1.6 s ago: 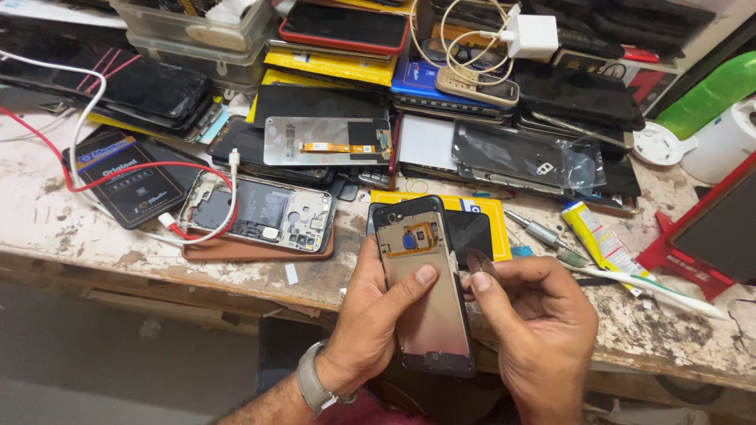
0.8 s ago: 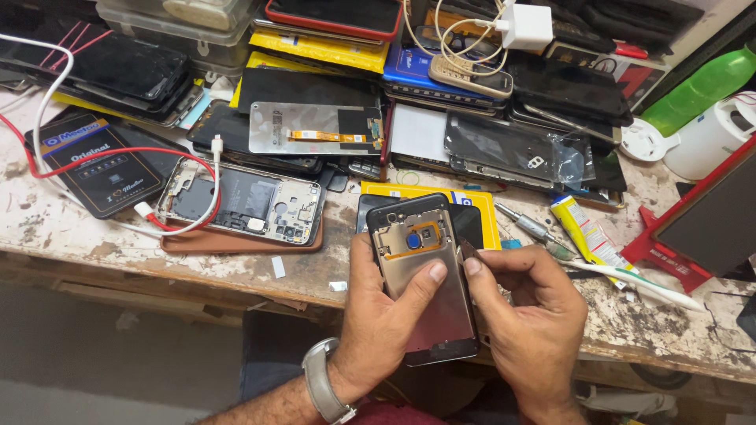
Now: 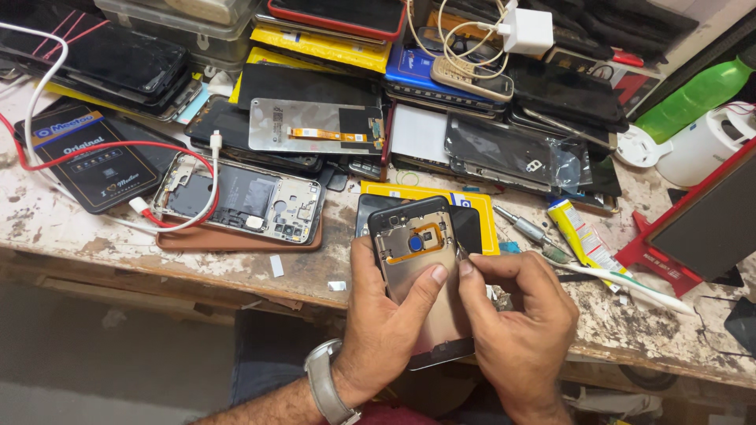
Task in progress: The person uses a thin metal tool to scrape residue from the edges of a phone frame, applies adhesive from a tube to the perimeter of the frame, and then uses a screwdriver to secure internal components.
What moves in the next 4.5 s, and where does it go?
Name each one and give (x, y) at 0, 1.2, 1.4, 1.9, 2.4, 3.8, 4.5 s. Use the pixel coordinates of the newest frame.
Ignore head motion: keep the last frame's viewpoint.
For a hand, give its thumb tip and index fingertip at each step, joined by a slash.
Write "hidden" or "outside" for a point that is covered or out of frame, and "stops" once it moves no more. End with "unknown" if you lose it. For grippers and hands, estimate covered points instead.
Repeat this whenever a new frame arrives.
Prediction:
thin flat metal scraper blade: (462, 254) (459, 262) (459, 263) (529, 265) stops
right hand: (467, 266)/(479, 260) (466, 279)/(473, 273) (466, 282)/(473, 276) (550, 272)/(563, 270) (516, 284)/(525, 258) (454, 285)/(461, 272) (460, 279)/(469, 262)

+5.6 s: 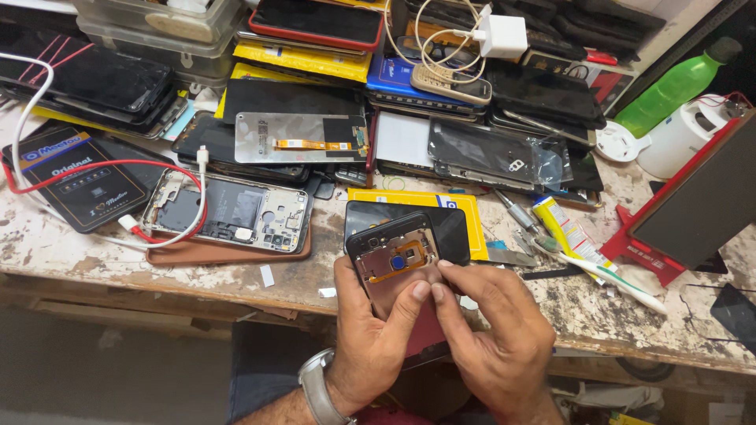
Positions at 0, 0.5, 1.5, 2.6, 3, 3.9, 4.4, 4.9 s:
black phone frame with metal plate and blue fingerprint sensor: (404, 292) (403, 292) (400, 292) (398, 313) (403, 319) (405, 330) (405, 337) (388, 320)
left hand: (418, 288)/(391, 258) (419, 291)/(392, 257) (416, 289)/(389, 254) (396, 291)/(395, 243) (406, 300)/(403, 251) (411, 314)/(407, 264) (414, 324)/(404, 268) (399, 312)/(384, 265)
right hand: (438, 289)/(449, 266) (439, 287)/(447, 266) (439, 289)/(449, 278) (586, 285)/(597, 270) (466, 319)/(464, 286) (456, 306)/(449, 285) (446, 308)/(447, 290) (429, 336)/(423, 316)

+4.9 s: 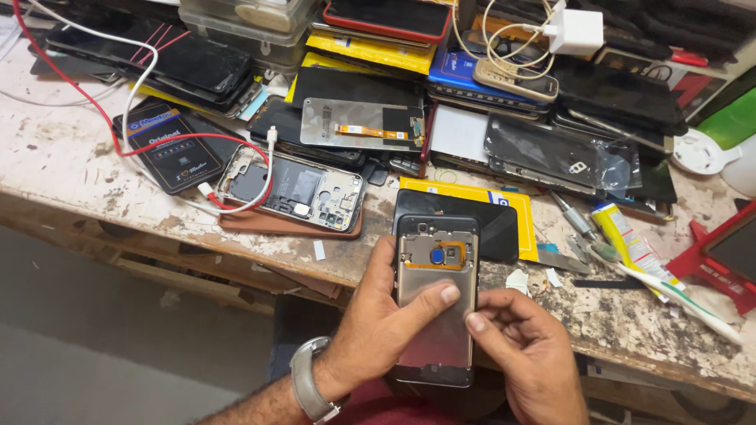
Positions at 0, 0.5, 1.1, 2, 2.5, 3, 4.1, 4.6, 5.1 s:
black phone frame with metal plate and blue fingerprint sensor: (435, 300) (445, 299) (440, 310) (438, 313) (434, 307) (370, 236) (358, 236) (385, 253) (428, 265)
silver precision screwdriver: (576, 221) (576, 221) (576, 221) (576, 221) (576, 221) (576, 221) (675, 190) (657, 299) (680, 314)
left hand: (448, 290)/(437, 244) (414, 266)/(440, 252) (430, 278)/(437, 257) (435, 284)/(436, 258) (427, 299)/(429, 250) (366, 226)/(348, 172) (351, 227)/(330, 171) (383, 242)/(356, 177) (426, 254)/(407, 185)
right hand: (474, 322)/(470, 303) (486, 319)/(485, 298) (470, 277)/(480, 235) (469, 277)/(479, 238) (472, 282)/(484, 236) (609, 221)/(616, 207) (673, 197)/(690, 158) (626, 296)/(702, 267) (693, 312)/(689, 282)

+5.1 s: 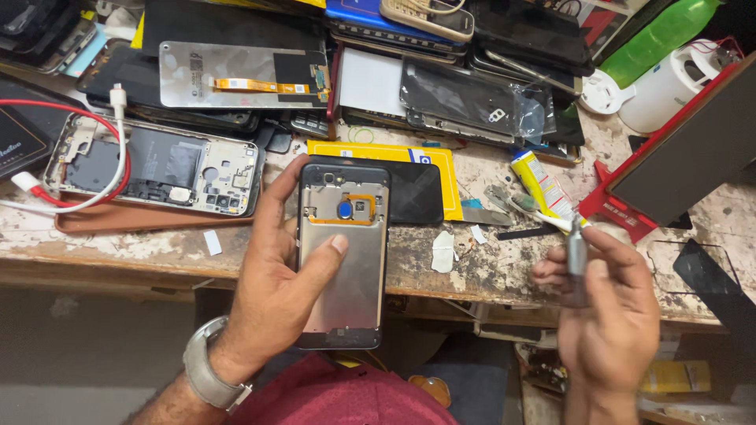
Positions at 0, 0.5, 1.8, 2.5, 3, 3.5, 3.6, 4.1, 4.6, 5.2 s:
black phone frame with metal plate and blue fingerprint sensor: (341, 256) (342, 258) (332, 231) (328, 229) (331, 229) (331, 230) (331, 230) (318, 191) stops
silver precision screwdriver: (576, 256) (550, 274) (450, 230) (408, 225) (403, 231) (406, 235) (404, 235) (445, 254) (432, 238) (426, 236)
left hand: (337, 243)/(303, 160) (337, 246)/(306, 165) (335, 233)/(342, 208) (338, 237)/(344, 214) (336, 232)/(342, 223) (336, 234)/(341, 225) (336, 234)/(342, 223) (322, 227)/(318, 157) (325, 227)/(321, 156) (326, 231)/(324, 160)
right hand: (595, 261)/(590, 232) (548, 283)/(554, 263) (458, 248)/(460, 231) (415, 242)/(411, 223) (412, 249)/(409, 229) (411, 253)/(410, 235) (409, 252)/(408, 234) (452, 273)/(452, 254) (442, 257)/(441, 242) (431, 259)/(426, 240)

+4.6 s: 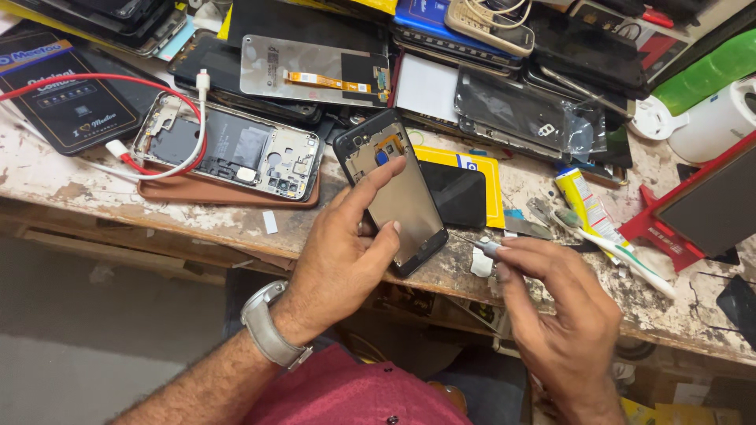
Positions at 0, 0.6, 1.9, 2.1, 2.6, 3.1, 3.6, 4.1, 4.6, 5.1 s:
silver precision screwdriver: (493, 249) (484, 245) (483, 242) (484, 243) (475, 242) (485, 245) (486, 243) (484, 241) (485, 237) (478, 235)
right hand: (504, 268)/(507, 253) (492, 269)/(491, 249) (489, 267)/(498, 234) (492, 262)/(508, 237) (490, 275)/(470, 238) (486, 268)/(519, 259) (489, 255)/(514, 240) (478, 255)/(507, 239) (481, 248)/(510, 236) (468, 249)/(487, 228)

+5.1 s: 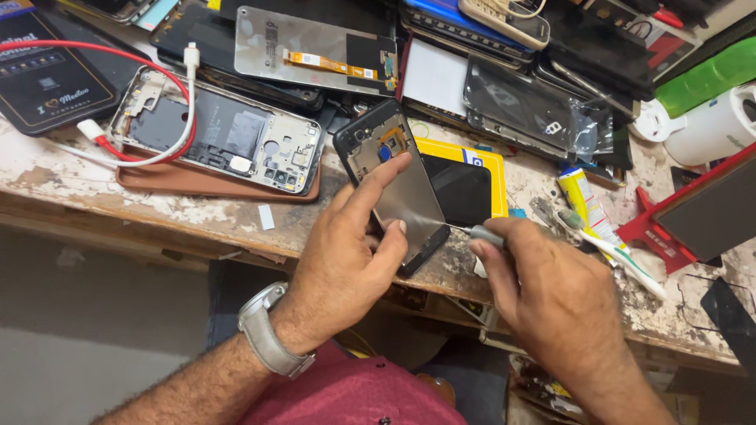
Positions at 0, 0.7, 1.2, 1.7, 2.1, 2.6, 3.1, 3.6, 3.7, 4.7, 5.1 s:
right hand: (476, 250)/(497, 229) (484, 249)/(485, 213) (480, 257)/(504, 233) (487, 251)/(501, 226) (484, 252)/(495, 222) (481, 234)/(518, 223) (481, 236)/(513, 223) (478, 248)/(477, 212) (483, 263)/(473, 232) (477, 241)/(493, 204) (481, 241)/(494, 214)

